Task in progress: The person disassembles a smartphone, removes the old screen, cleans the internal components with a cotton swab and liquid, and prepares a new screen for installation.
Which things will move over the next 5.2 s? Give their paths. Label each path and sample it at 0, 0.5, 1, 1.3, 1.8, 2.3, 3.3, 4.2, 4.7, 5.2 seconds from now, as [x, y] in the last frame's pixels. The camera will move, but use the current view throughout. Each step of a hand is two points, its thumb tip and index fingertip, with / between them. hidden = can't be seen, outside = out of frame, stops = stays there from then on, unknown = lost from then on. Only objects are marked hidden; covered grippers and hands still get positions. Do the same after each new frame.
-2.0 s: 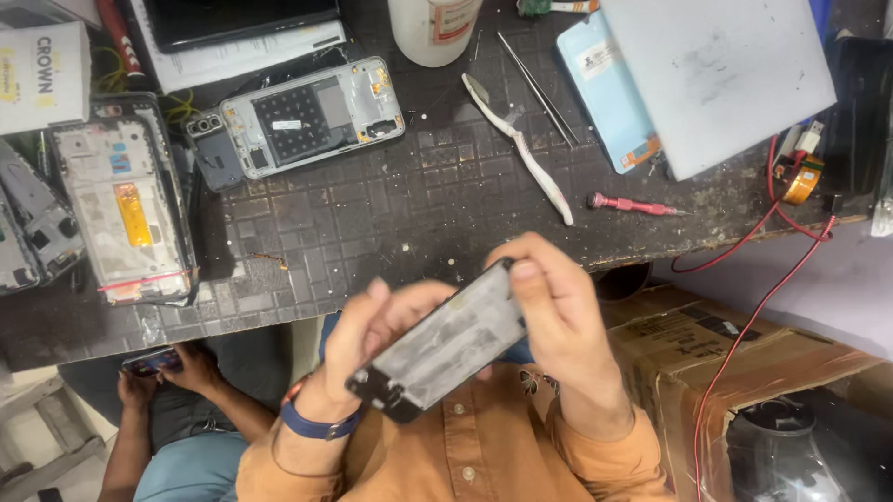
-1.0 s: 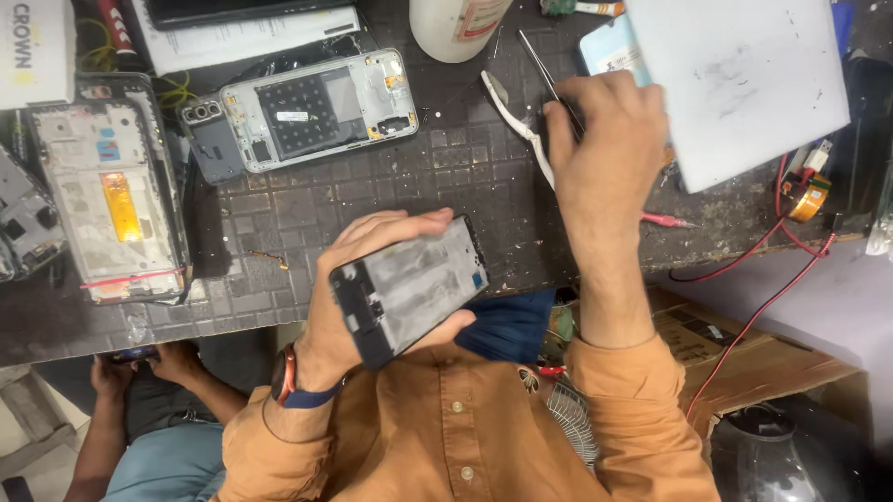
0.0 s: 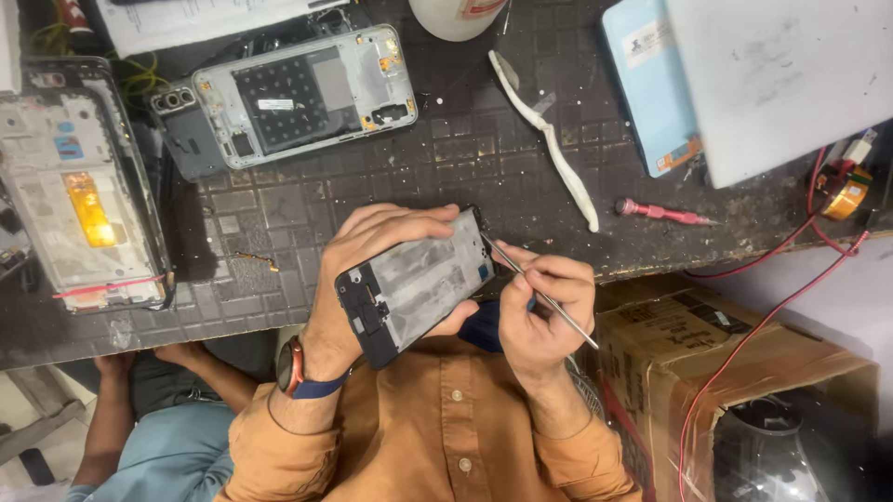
metal tweezers: [540, 291] [523, 301] [527, 310] [533, 299] [527, 297] [521, 302] [525, 304] [529, 307] [533, 288] [595, 200]
right hand: [518, 267]/[539, 274] [504, 261]/[518, 272] [504, 261]/[520, 279] [511, 253]/[525, 269] [507, 259]/[522, 272] [503, 260]/[517, 276] [503, 255]/[515, 274] [500, 254]/[515, 269] [504, 237]/[520, 250] [566, 192]/[569, 199]

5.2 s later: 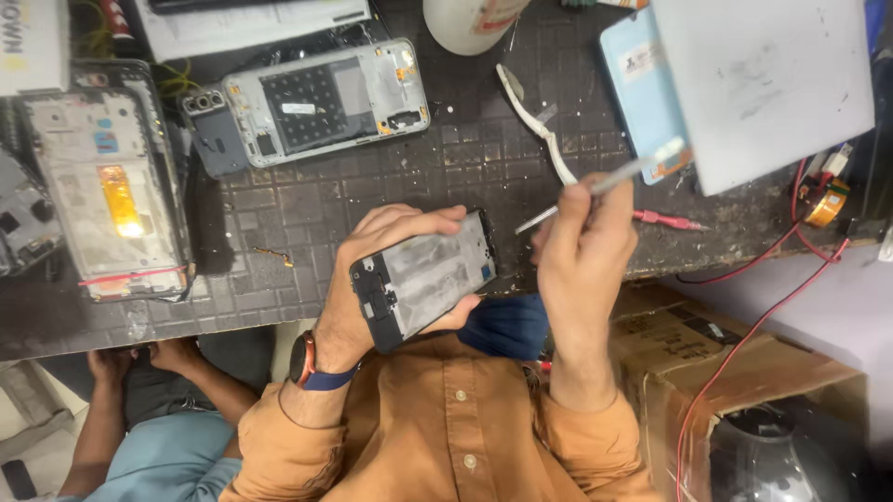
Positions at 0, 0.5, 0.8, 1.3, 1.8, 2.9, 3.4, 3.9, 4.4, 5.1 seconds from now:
black phone chassis with grey metal plate: [424, 279] [407, 309] [418, 305] [455, 265] [447, 263] stops
metal tweezers: [593, 191] [529, 126] [529, 143] stops
white foam sleeve with red print: hidden hidden hidden hidden hidden outside outside outside outside [527, 329]
large white foam sheet: [762, 77] [762, 77] [762, 77] [762, 77] [762, 77] [764, 55] [762, 71] [762, 71] [767, 87] [871, 102]
left hand: [472, 298]/[453, 227] [465, 323]/[445, 243] [470, 329]/[454, 232] [421, 292]/[378, 208] [409, 298]/[364, 217] [406, 291]/[361, 220] [407, 292]/[360, 220] [410, 295]/[363, 222] [408, 294]/[360, 218] [484, 385]/[441, 270]
right hand: [566, 183]/[569, 192] [514, 177]/[524, 164] [491, 237]/[487, 227] [519, 220]/[516, 213] [504, 213]/[508, 203] outside unknown

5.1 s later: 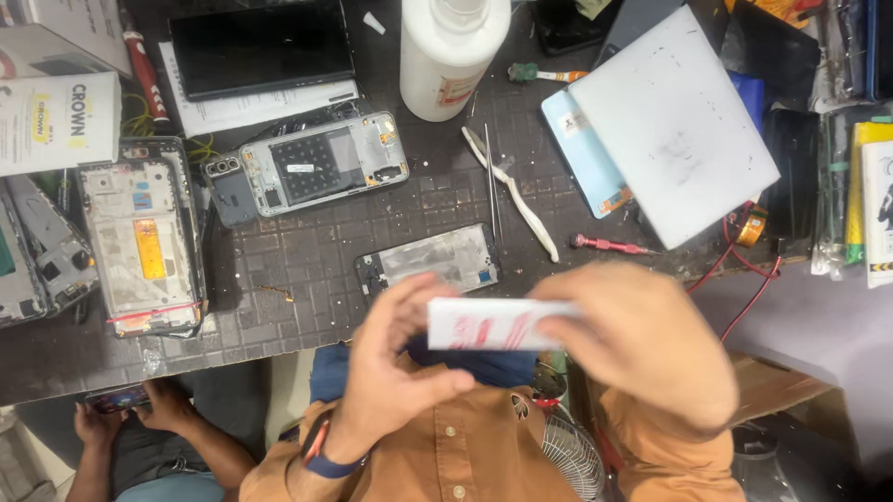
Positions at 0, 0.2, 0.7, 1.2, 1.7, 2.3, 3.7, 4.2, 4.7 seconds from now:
white foam sleeve with red print: [505, 325] [503, 361] [527, 367] [664, 234] [584, 101] stops
new phone screen with white back: hidden hidden [418, 332] [433, 297] [444, 299] [531, 245] [447, 283] [457, 295] [458, 300]
left hand: [470, 379]/[429, 278] [465, 338]/[459, 309] [441, 314]/[456, 305] [381, 296]/[386, 287] [388, 299]/[395, 284] [364, 312]/[420, 294] [427, 274]/[477, 238] [424, 271]/[492, 257] [410, 264]/[485, 257]
right hand: [546, 326]/[546, 296] [523, 376]/[521, 320] [550, 456]/[672, 320] [777, 263]/[772, 162] [521, 309]/[551, 279] [534, 284]/[543, 270] [500, 326]/[488, 322] [495, 346]/[503, 316] [487, 353]/[494, 334]

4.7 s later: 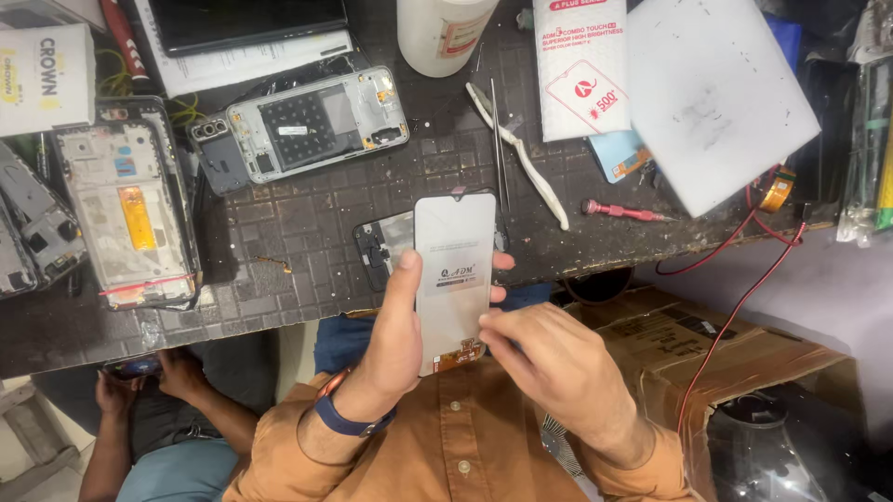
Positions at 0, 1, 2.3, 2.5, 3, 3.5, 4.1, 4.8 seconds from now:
new phone screen with white back: [455, 283] [488, 294] [483, 333] [463, 313] [442, 294] [440, 297] [441, 299] [468, 320]
left hand: [403, 247]/[482, 239] [506, 337]/[473, 236] [438, 321]/[512, 293] [409, 282]/[488, 262] [390, 259]/[467, 229] [391, 262]/[469, 234] [391, 264]/[469, 239] [412, 276]/[501, 269]
right hand: [485, 337]/[493, 318] [509, 315]/[526, 270] [525, 278]/[545, 255] [514, 297]/[535, 277] [487, 353]/[489, 326] [499, 360]/[483, 333] [496, 358]/[481, 331] [601, 226]/[602, 224]

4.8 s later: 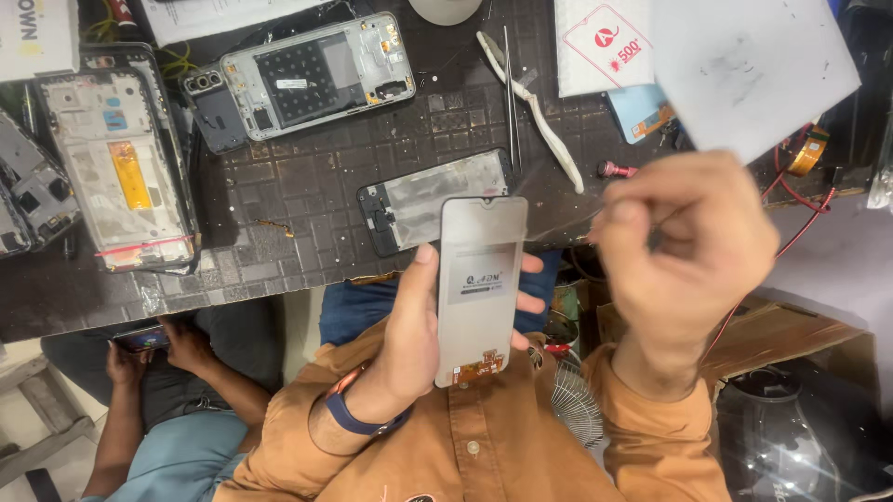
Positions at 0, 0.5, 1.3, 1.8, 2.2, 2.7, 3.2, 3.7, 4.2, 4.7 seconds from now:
new phone screen with white back: [480, 290] [470, 289] [438, 250] [438, 259] [427, 253] [429, 254] [427, 253] [437, 264] stops
left hand: [422, 242]/[515, 238] [415, 241]/[510, 229] [372, 218]/[460, 182] [373, 229]/[462, 191] [359, 224]/[449, 181] [362, 223]/[453, 182] [360, 220]/[452, 183] [367, 233]/[466, 196] [367, 224]/[461, 188] [363, 232]/[457, 192]
right hand: [627, 188]/[629, 186] outside/[789, 10] [489, 316]/[488, 300] [479, 322]/[488, 313] [479, 336]/[485, 326] [479, 333]/[480, 319] [487, 334]/[479, 327] [514, 335]/[517, 302] [492, 343]/[492, 333] [506, 353]/[517, 316]

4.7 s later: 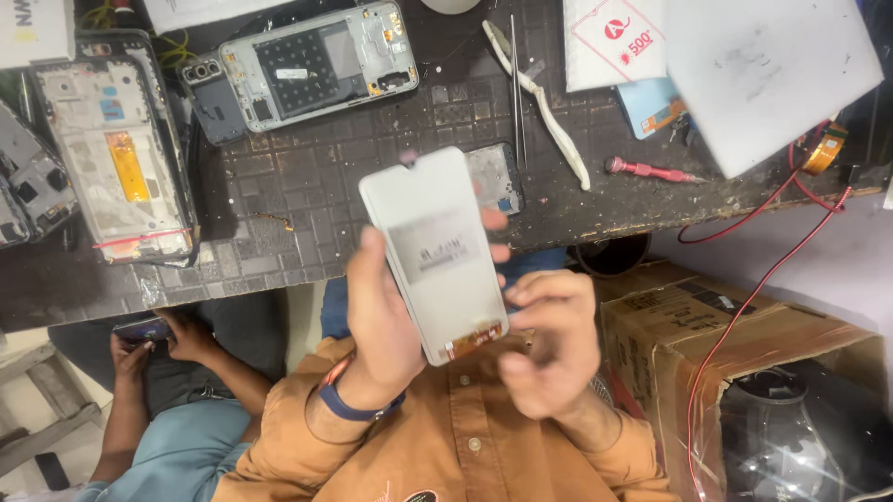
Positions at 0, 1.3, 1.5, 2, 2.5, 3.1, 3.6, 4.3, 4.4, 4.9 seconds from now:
black phone chassis with grey metal plate: [490, 179] [477, 179] [450, 181] [439, 184] [388, 222] [418, 265] [463, 298] [493, 310] [497, 285] [459, 313]
new phone screen with white back: [435, 255] [637, 275] [650, 275] [658, 294] [623, 217] outside outside [632, 3] stops
left hand: [360, 224]/[457, 184] [477, 214]/[467, 151] [461, 201]/[434, 155] [426, 143]/[475, 124] [324, 164]/[419, 158] [377, 209]/[470, 216] [445, 245]/[505, 236] [495, 284]/[491, 245] [500, 299]/[472, 227] [405, 253]/[524, 230]
right hand: [505, 348]/[516, 311] [662, 331]/[594, 247] [641, 342]/[619, 236] [609, 368]/[643, 244] [666, 242]/[584, 174] outside outside [522, 270]/[524, 224] [527, 268]/[545, 214] [524, 267]/[545, 241]

